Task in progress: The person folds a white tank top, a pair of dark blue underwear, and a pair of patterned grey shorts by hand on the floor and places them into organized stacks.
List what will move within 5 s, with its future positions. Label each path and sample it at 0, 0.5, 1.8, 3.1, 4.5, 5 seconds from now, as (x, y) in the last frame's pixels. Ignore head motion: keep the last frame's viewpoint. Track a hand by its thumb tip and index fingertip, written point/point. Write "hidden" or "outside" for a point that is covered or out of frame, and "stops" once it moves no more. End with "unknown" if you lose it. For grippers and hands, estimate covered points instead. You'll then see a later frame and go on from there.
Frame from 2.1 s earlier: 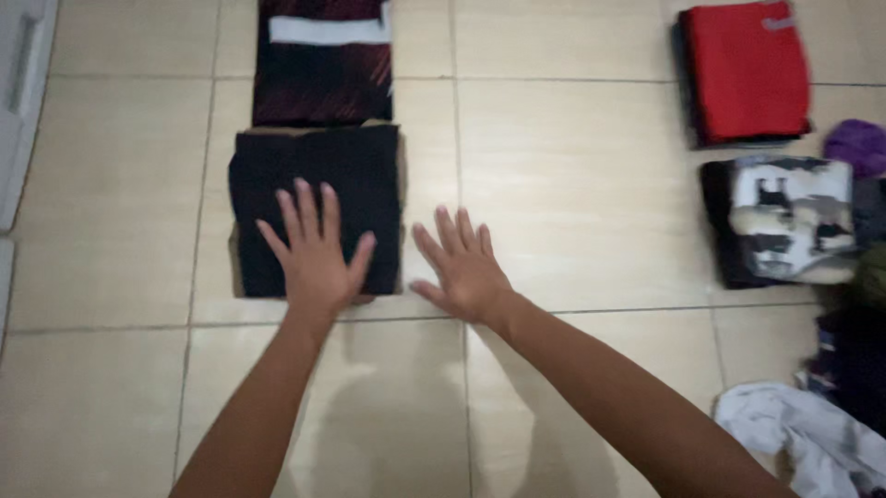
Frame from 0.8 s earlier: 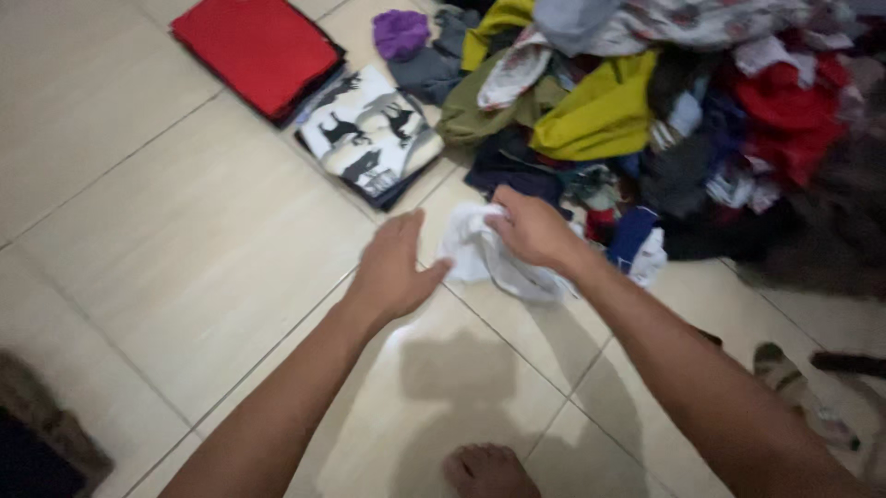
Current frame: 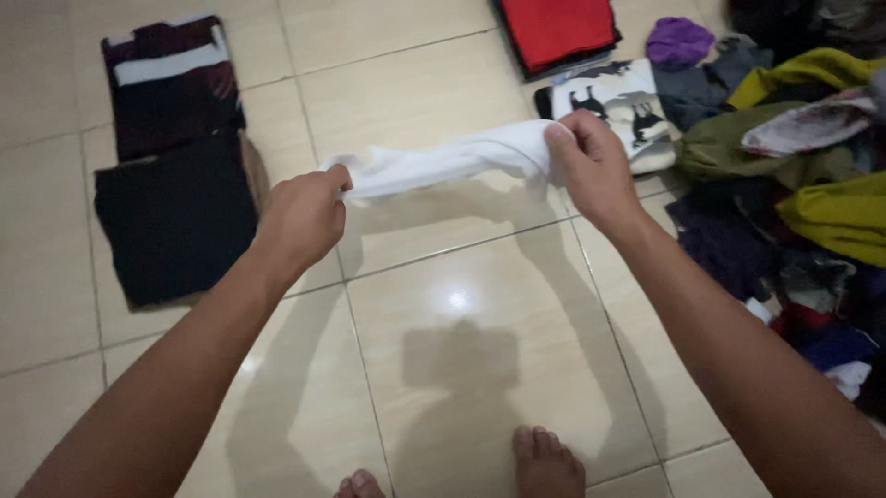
white tank top: (450, 159) (435, 223) (397, 168) (416, 220) (380, 118) (416, 131)
left hand: (338, 199)/(346, 183) (380, 155)/(380, 149) (368, 153)/(392, 163) (401, 150)/(390, 160) (168, 67)/(179, 58) (196, 115)/(199, 100)
right hand: (552, 131)/(551, 143) (496, 172)/(501, 175) outside (414, 170)/(419, 152) outside outside

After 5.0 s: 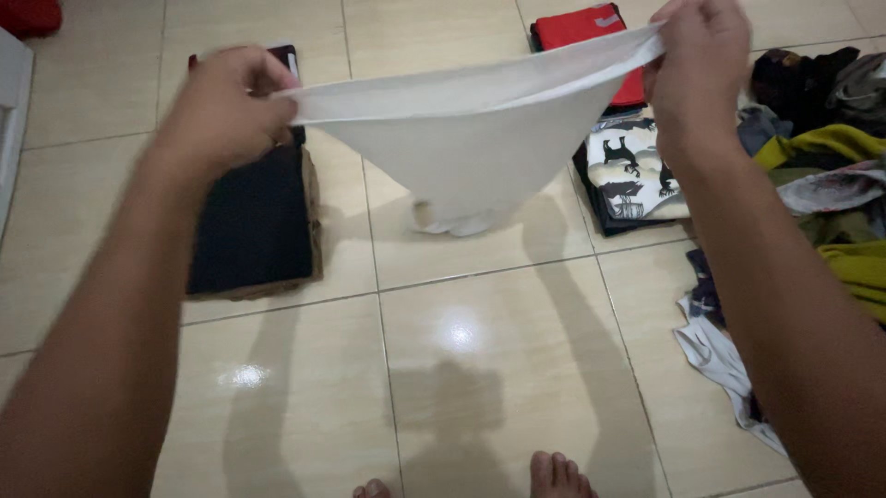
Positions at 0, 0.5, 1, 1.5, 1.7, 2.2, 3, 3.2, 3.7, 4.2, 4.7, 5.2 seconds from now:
white tank top: (464, 141) (392, 39) (457, 194) (463, 210) (452, 246) (423, 216) (451, 187) (457, 179) (459, 199) (456, 191) stops
left hand: (283, 108)/(287, 97) outside (362, 259)/(373, 254) (377, 285)/(385, 280) (377, 320)/(381, 322) (333, 232)/(322, 245) (357, 195)/(346, 189) (342, 181)/(347, 182) (396, 192)/(393, 190) (431, 243)/(415, 243) (419, 220)/(406, 227) (423, 206)/(416, 220)
right hand: (671, 13)/(656, 24) (616, 47)/(604, 62) (570, 234)/(571, 238) (573, 259)/(574, 262) (565, 266)/(581, 280) (537, 196)/(539, 201) (543, 149)/(552, 139) (574, 129)/(577, 125) (529, 170)/(528, 172) (465, 232)/(471, 230) (421, 243)/(431, 221) (439, 234)/(435, 234)

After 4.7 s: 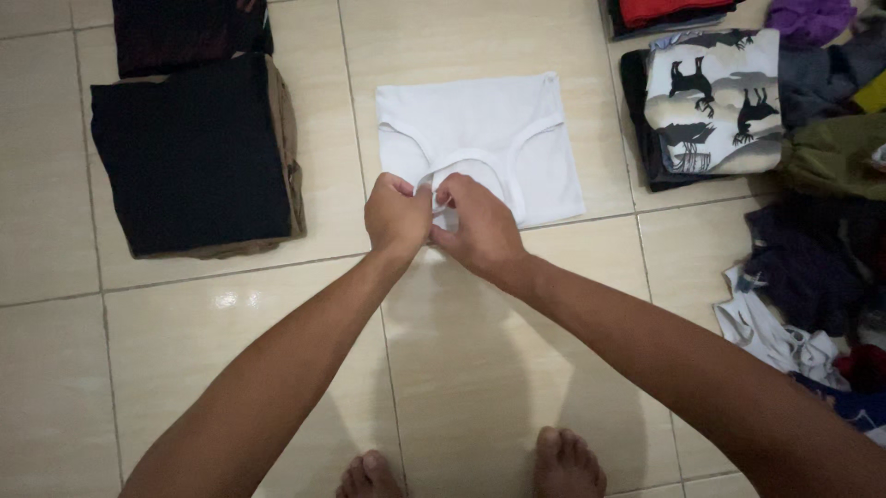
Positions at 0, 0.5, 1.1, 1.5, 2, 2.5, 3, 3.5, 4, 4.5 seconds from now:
white tank top: (478, 147) (480, 149) (476, 158) (471, 159) (478, 206) (474, 211) (469, 204) (467, 178) (476, 192) (472, 220)
left hand: (426, 187)/(408, 193) (432, 171)/(422, 185) (442, 200)/(420, 203) (462, 250)/(457, 224) (432, 225)/(414, 231) (378, 159)/(369, 169) (372, 156)/(361, 163) (392, 185)/(352, 179) (404, 220)/(387, 233) (377, 212)/(365, 211)
right hand: (428, 229)/(443, 199) (451, 209)/(447, 207) (541, 199)/(535, 196) (509, 232)/(527, 230) (545, 230)/(555, 238) (537, 135)/(551, 133) (550, 119)/(557, 122) (548, 152)/(565, 138) (417, 311)/(407, 290) (449, 321)/(454, 317)

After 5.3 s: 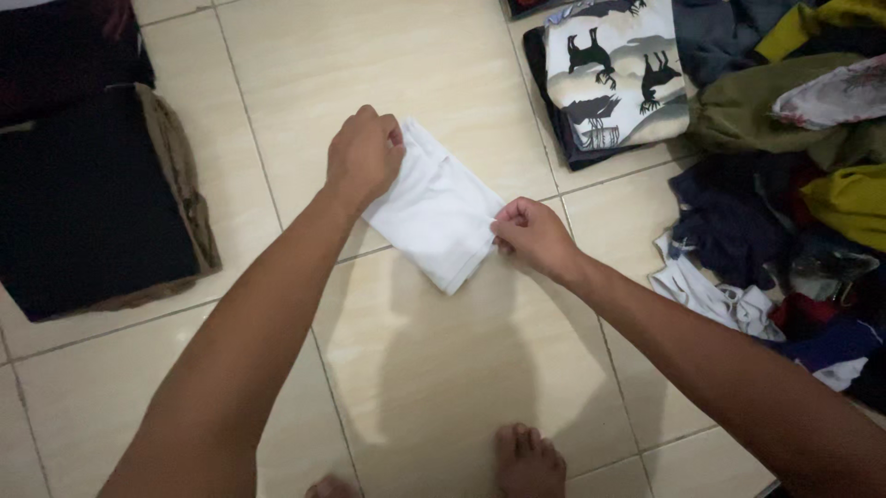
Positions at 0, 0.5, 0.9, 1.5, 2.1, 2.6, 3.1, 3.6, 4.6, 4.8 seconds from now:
white tank top: (432, 208) (440, 208) (447, 185) (452, 187) (455, 176) (445, 158) (446, 176) (436, 154) (424, 179) (426, 184)
left hand: (400, 152)/(395, 139) (406, 143)/(397, 136) (415, 113)/(412, 108) (430, 86)/(425, 85) (426, 86)/(415, 86) (481, 227)/(453, 163) (435, 195)/(394, 157) (406, 148)/(387, 126) (436, 217)/(406, 174) (412, 193)/(367, 179)
right hand: (493, 225)/(497, 226) (504, 224)/(508, 225) (513, 202)/(519, 205) (520, 193)/(522, 200) (520, 194)/(525, 201) (507, 200)/(513, 177) (479, 165)/(501, 138) (481, 131)/(491, 108) (444, 198)/(439, 162) (452, 162)/(474, 144)

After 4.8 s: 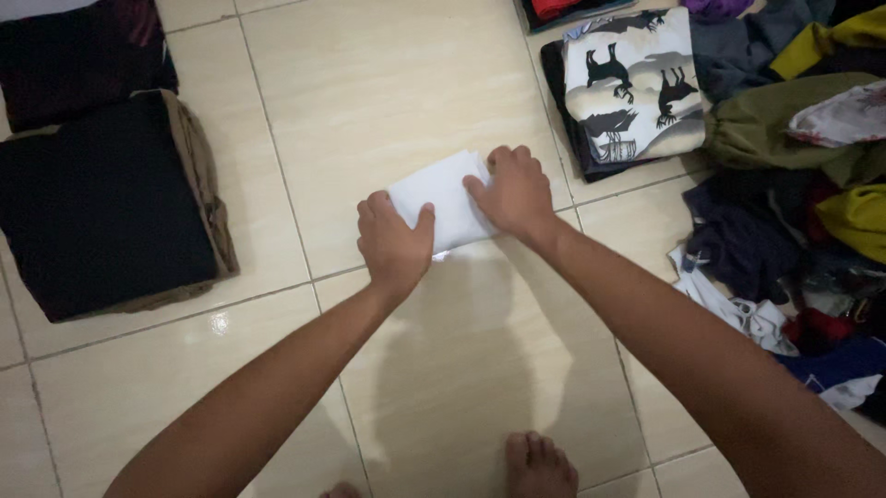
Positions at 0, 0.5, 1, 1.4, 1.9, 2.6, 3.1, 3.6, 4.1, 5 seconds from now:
white tank top: (443, 202) (448, 154) (457, 131) (472, 266) (460, 241) (476, 242) (670, 205) (695, 194) (673, 224) (673, 224)
white tank top: (731, 307) (731, 307) (731, 307) (731, 307) (731, 307) (731, 307) (731, 307) (731, 307) outside (350, 450)
left hand: (429, 210)/(386, 195) (428, 153)/(410, 150) (409, 144)/(386, 140) (448, 291)/(443, 281) (422, 221)/(408, 223) (451, 240)/(428, 217) (583, 275)/(606, 235) (604, 236)/(619, 214) (612, 295)/(624, 251) (280, 185)/(285, 204)
right hand: (469, 181)/(491, 164) (484, 134)/(488, 115) (516, 103)/(519, 87) (511, 279)/(505, 266) (502, 213)/(507, 207) (505, 276)/(462, 239) (628, 257)/(631, 213) (618, 224)/(649, 175) (650, 315)/(652, 307) (611, 59)/(588, 61)

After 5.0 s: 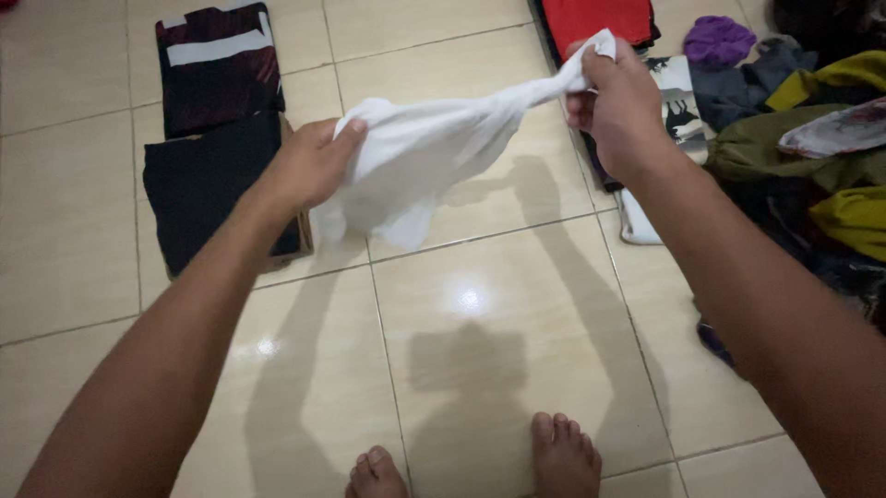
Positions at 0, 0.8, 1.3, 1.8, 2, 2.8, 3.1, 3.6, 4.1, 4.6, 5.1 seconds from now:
white tank top: (429, 155) (448, 184) (447, 180) (430, 169) (438, 172) (454, 196) (456, 198) (456, 190) (456, 184) (455, 185) (461, 179)
left hand: (365, 130)/(360, 157) (426, 240)/(427, 223) (458, 273)/(450, 255) (464, 192)/(459, 184) (452, 174)/(446, 169) (430, 163)/(435, 167) (463, 177)/(449, 188) (431, 137)/(446, 161) (433, 125)/(453, 146) (447, 146)/(441, 169) (411, 132)/(429, 148)
right hand: (587, 53)/(572, 57) (509, 239)/(507, 210) (520, 212)/(533, 208) (479, 193)/(483, 174) (492, 182)/(503, 175) (508, 173)/(504, 161) (507, 182)/(502, 155) (512, 198)/(503, 165) (507, 189)/(492, 176) (511, 148)/(505, 161) (517, 150)/(506, 163)

